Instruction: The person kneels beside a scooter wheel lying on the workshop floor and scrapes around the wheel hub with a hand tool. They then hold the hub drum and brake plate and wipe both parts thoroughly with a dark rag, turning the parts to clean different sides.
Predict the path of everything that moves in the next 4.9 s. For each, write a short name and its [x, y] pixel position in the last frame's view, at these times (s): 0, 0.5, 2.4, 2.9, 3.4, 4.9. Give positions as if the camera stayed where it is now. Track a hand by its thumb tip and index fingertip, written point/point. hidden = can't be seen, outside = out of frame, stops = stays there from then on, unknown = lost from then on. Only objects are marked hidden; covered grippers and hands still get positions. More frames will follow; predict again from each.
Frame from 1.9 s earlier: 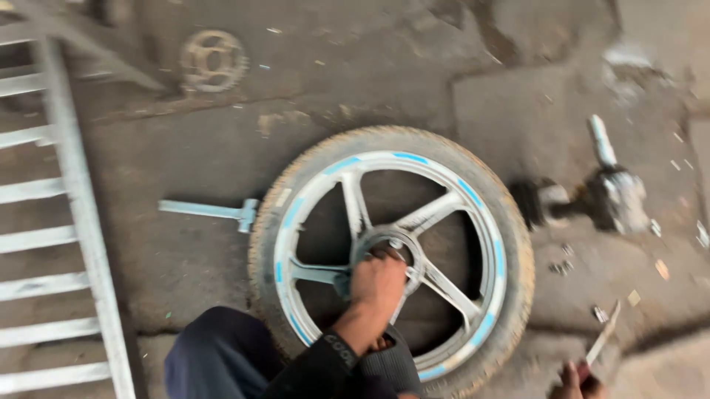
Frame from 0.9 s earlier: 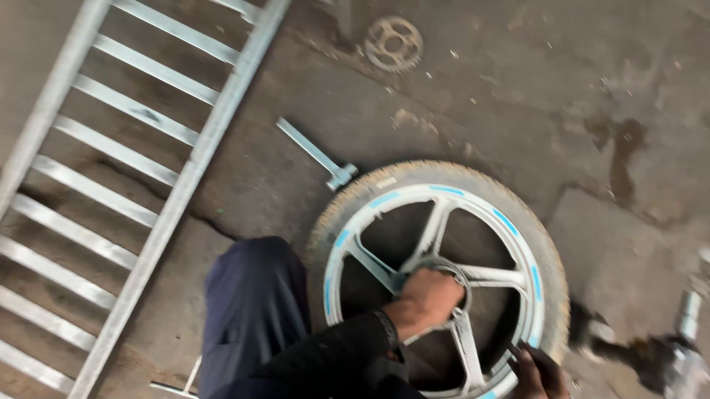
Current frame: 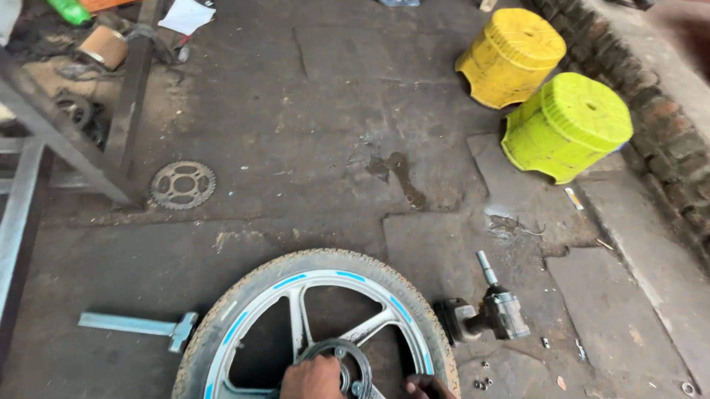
round metal hub drum with four studs: [337, 371] [269, 367] outside outside outside [362, 393]
left hand: [337, 388]/[329, 375] outside unknown

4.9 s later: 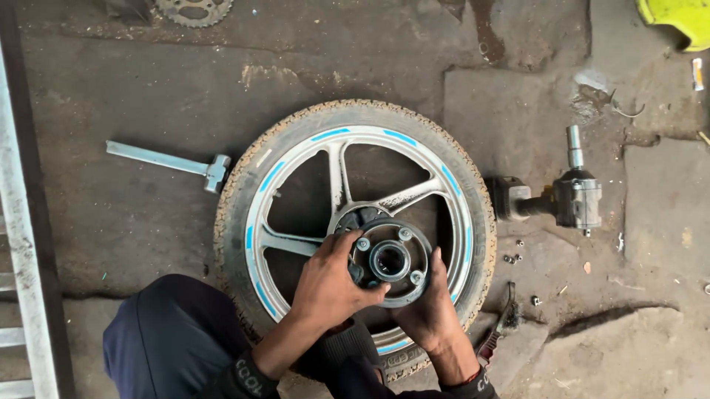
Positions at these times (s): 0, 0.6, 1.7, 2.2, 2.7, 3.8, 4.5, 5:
round metal hub drum with four studs: [389, 263] [333, 247] [339, 256] [360, 239] [377, 224] [410, 218] [383, 225] [366, 222]
small green patterned rag: [353, 266] [301, 318] [324, 313] [311, 266] [299, 226] [179, 255] [210, 247] [209, 241]
left hand: [385, 289]/[356, 231] [299, 255]/[343, 259] [333, 280]/[326, 283] unknown
right hand: [440, 247]/[395, 238] [368, 271]/[376, 203] [361, 276]/[353, 222] unknown

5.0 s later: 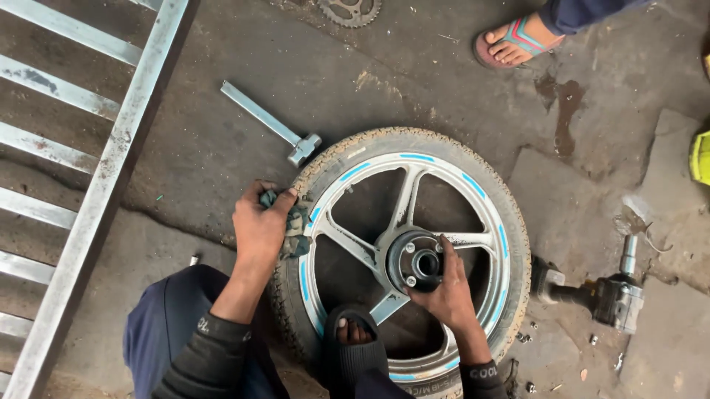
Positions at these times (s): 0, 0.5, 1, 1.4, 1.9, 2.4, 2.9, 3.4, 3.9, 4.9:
small green patterned rag: [291, 224] [331, 232] [289, 291] [284, 287] [310, 262] [312, 276] [320, 258] [362, 281] [379, 290] [397, 287]
left hand: [291, 193]/[281, 196] [312, 233]/[322, 219] [297, 286]/[290, 282] [289, 281]/[276, 271] [321, 262]/[312, 250] [318, 278]/[314, 253] [324, 256]/[327, 247] [374, 283]/[374, 265] [392, 298]/[391, 255] [408, 296]/[406, 246]
right hand: [405, 291]/[446, 237] [424, 298]/[447, 261] [307, 327]/[298, 307] [307, 320]/[308, 316] [464, 326]/[475, 320] [449, 386]/[471, 374] [447, 394]/[472, 377] [444, 393]/[468, 372] [445, 393]/[468, 374] [434, 396]/[460, 366]

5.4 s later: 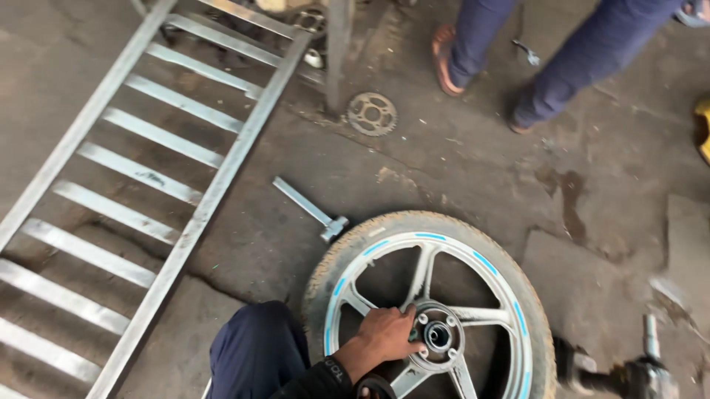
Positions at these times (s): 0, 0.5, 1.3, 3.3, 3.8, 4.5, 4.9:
small green patterned rag: [415, 330] [414, 312] outside outside [234, 78] [329, 297] [320, 269]
large dark rag: hidden hidden hidden outside [301, 175] outside outside
left hand: [423, 349]/[408, 306] [405, 300]/[402, 288] [108, 31]/[110, 54] outside [225, 191]/[256, 193] [313, 296]/[345, 299] [321, 257]/[337, 268]

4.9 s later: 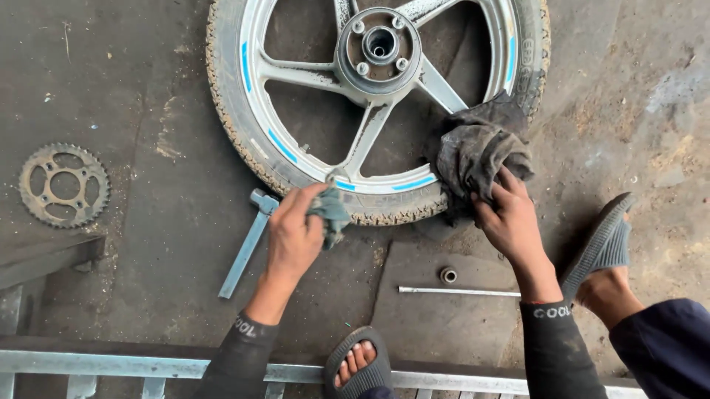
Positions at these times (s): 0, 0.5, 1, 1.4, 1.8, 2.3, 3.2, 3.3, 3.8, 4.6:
round metal hub drum with four studs: [379, 50] [379, 50] [379, 50] [379, 50] [379, 50] [379, 50] [406, 123] [406, 127] [391, 119] [319, 216]
small green patterned rag: [330, 213] [293, 253] [343, 337] [326, 320] [350, 309] [354, 310] [366, 323] stops
large dark rag: [479, 155] [477, 155] [471, 135] [462, 139] [452, 139] [446, 146] [472, 212] [469, 215] [531, 212] [406, 166]
left hand: [314, 212]/[323, 189] [294, 239]/[293, 246] [337, 369]/[356, 351] [329, 363]/[328, 341] [353, 350]/[359, 334] [348, 343]/[353, 339] [419, 170]/[424, 112] [417, 174]/[426, 100] [424, 172]/[407, 93] [238, 247]/[294, 201]
right hand: [476, 199]/[477, 182] [463, 199]/[470, 180] [460, 164]/[467, 156] [437, 157]/[452, 150] [420, 153]/[430, 141] [392, 174]/[407, 170] [504, 203]/[495, 195] [507, 209]/[499, 200] [628, 210]/[600, 185] [438, 217]/[416, 189]

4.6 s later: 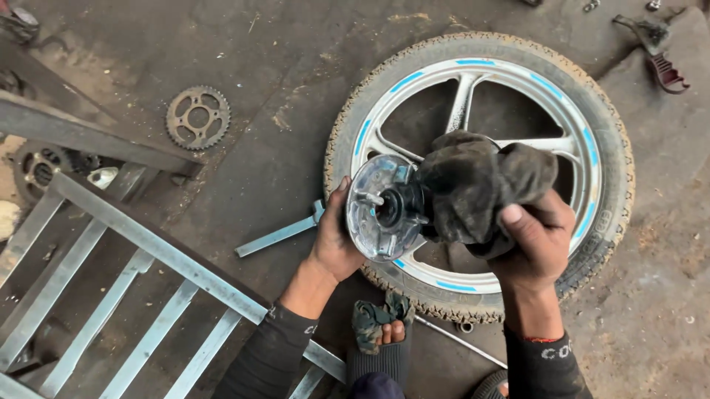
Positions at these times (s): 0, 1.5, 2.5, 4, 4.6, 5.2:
round metal hub drum with four studs: [385, 207] [398, 222] [405, 227] [414, 208] [409, 199] [449, 212]
large dark rag: [479, 188] [446, 205] [448, 224] [453, 270] [478, 235] [504, 244]
left hand: [339, 182]/[386, 173] [392, 173]/[422, 195] [411, 192]/[424, 217] [408, 191]/[447, 159] [385, 186]/[427, 157] [443, 192]/[478, 161]
right hand: [507, 212]/[494, 188] [456, 246]/[410, 219] [451, 246]/[419, 224] [520, 276]/[483, 240] [529, 256]/[506, 236] [503, 281]/[499, 276]

